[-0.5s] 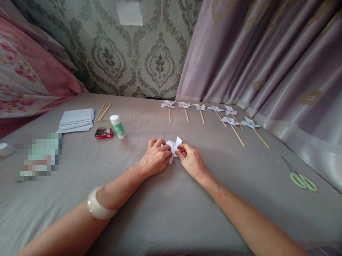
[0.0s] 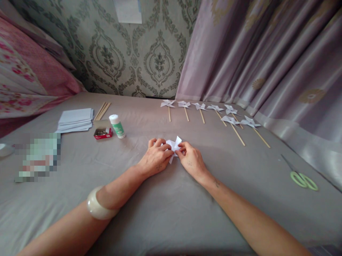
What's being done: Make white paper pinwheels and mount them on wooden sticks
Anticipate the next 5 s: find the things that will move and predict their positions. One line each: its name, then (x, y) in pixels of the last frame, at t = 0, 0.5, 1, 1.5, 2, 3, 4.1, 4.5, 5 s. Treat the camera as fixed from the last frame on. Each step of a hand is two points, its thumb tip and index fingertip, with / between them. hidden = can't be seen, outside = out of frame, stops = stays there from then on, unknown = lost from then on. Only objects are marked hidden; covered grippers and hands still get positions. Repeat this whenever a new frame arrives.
left hand: (172, 156)/(173, 156) (172, 156)/(174, 156) (171, 156)/(174, 157) (170, 156)/(175, 156) (170, 156)/(175, 156) (170, 156)/(174, 157) (171, 156)/(174, 157) (171, 156)/(174, 157) (158, 140)/(161, 141)
right hand: (177, 151)/(177, 147) (177, 151)/(178, 147) (178, 151)/(177, 148) (181, 148)/(177, 148) (180, 152)/(181, 155) (179, 152)/(179, 154) (177, 152)/(171, 149) stops

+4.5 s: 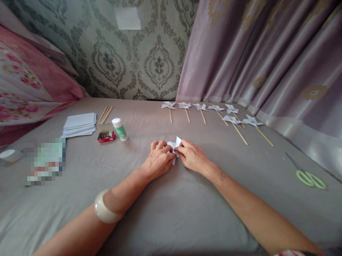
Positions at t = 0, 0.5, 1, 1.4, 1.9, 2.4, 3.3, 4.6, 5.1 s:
white paper pinwheel without a stick: (174, 147) (172, 151) (174, 150) (173, 150) (176, 150) (173, 150) (179, 139) (179, 138) (177, 141)
left hand: (173, 158)/(176, 158) (160, 142)/(163, 142) (156, 140)/(159, 139) (156, 140)/(159, 139) (168, 144)/(167, 142) (168, 144)/(166, 144) (175, 143)/(172, 141) (181, 148)/(179, 147) (177, 146)/(178, 144)
right hand: (178, 152)/(174, 152) (179, 151)/(173, 152) (183, 145)/(180, 145) (182, 151)/(175, 152) (186, 143)/(180, 141) (184, 156)/(181, 154) (187, 147)/(189, 142) (183, 148)/(182, 152) (184, 149)/(183, 145)

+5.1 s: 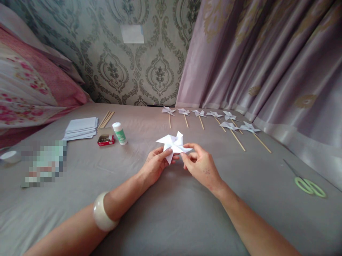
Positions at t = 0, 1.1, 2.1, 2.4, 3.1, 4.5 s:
left hand: (174, 150)/(175, 149) (177, 152)/(179, 152) (180, 155)/(180, 153) (177, 152)/(177, 151) (174, 150)/(175, 150) (177, 153)/(178, 151)
right hand: (181, 154)/(181, 149) (181, 153)/(180, 148) (182, 153)/(182, 146) (183, 152)/(184, 143) (179, 153)/(179, 152) (180, 154)/(180, 157)

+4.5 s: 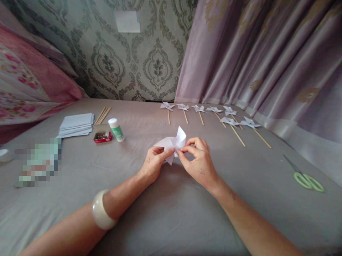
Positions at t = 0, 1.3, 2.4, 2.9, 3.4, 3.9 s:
white paper pinwheel without a stick: (173, 146) (166, 146) (171, 146) (171, 147) (173, 145) (176, 148)
left hand: (176, 149)/(177, 147) (168, 144)/(167, 142) (172, 144)/(172, 145) (173, 145)/(173, 148) (171, 145)/(172, 143) (174, 147)/(173, 147)
right hand: (180, 151)/(180, 154) (181, 146)/(183, 143) (174, 150)/(173, 149) (172, 151)/(171, 149) (172, 155)/(172, 151) (181, 152)/(178, 153)

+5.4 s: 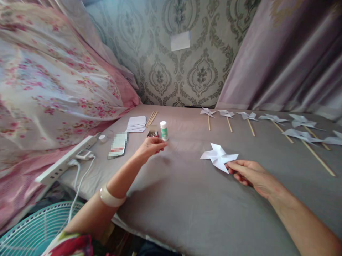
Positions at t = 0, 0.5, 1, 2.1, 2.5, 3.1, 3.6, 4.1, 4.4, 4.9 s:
small metal thumbtack: hidden hidden hidden hidden hidden (149, 126) (211, 166) (216, 164) (234, 150) (233, 150)
left hand: (169, 144)/(166, 147) (153, 134)/(154, 135) (155, 135)/(155, 134) (152, 135)/(152, 136) (153, 131)/(153, 133) (151, 125)/(151, 128) (216, 169)/(210, 170) (219, 166)/(216, 166) (210, 149)/(208, 151) (213, 155)/(209, 153)
right hand: (223, 163)/(228, 172) (232, 154)/(235, 165) (229, 155)/(233, 166) (229, 156)/(232, 166) (229, 156)/(232, 166) (232, 153)/(233, 164) (216, 170)/(210, 168) (219, 165)/(217, 168) (235, 149)/(234, 152) (234, 150)/(231, 150)

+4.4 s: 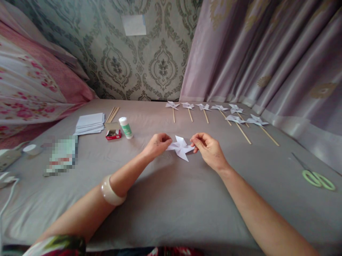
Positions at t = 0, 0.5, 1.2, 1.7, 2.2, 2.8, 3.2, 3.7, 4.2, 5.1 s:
white paper pinwheel without a stick: (181, 148) (182, 149) (186, 137) (186, 135) (188, 135) stops
left hand: (174, 142)/(173, 144) (177, 146)/(175, 145) (183, 138)/(178, 136) (186, 138)/(184, 137) (190, 139)/(188, 138) (190, 139)/(191, 139) (190, 139)/(191, 138) (190, 139)/(191, 139) (192, 139)/(192, 139) (192, 143)/(193, 138)

